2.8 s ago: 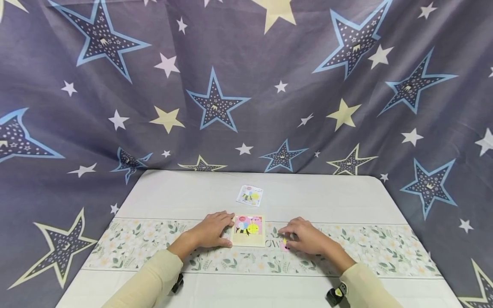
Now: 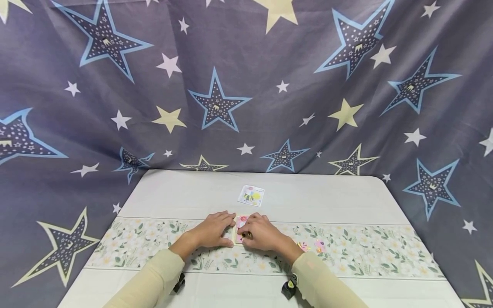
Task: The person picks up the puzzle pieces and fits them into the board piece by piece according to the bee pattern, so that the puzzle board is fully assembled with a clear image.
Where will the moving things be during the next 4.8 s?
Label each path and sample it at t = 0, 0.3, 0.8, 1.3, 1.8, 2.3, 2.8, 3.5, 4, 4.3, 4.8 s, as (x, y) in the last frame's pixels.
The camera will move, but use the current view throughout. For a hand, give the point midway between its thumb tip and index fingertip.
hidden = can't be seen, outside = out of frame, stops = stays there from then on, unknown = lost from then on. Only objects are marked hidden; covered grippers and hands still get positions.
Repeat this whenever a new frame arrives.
pink puzzle piece with bee stripes: (303, 246) (303, 246) (303, 246) hidden hidden hidden (302, 246) (302, 247) (295, 245) (287, 243) (273, 240)
right hand: (235, 236) (235, 236) (235, 237) (248, 234) (266, 231) (285, 235) (294, 242) (295, 246) (288, 244) (280, 241) (268, 239)

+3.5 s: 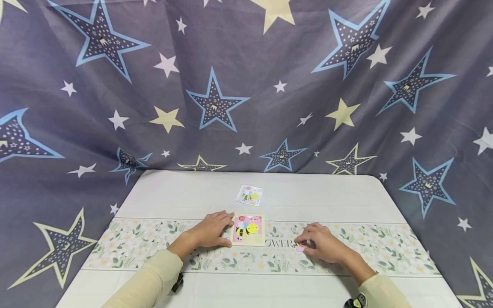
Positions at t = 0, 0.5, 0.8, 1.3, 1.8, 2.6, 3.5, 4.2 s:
pink puzzle piece with bee stripes: (300, 246) (293, 244) (285, 242) (272, 240) (256, 239) (247, 239) stops
right hand: (293, 245) (286, 243) (278, 240) (266, 238) (250, 237) (240, 237) (241, 237) (259, 229)

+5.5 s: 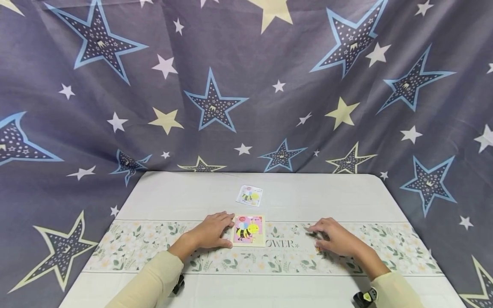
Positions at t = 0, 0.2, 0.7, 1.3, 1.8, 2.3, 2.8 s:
pink puzzle piece with orange flower: hidden (319, 248) (319, 247) (314, 244) (299, 239) (279, 239) (261, 238)
right hand: (305, 235) (307, 241) (310, 244) (307, 242) (291, 237) (272, 236) (256, 237)

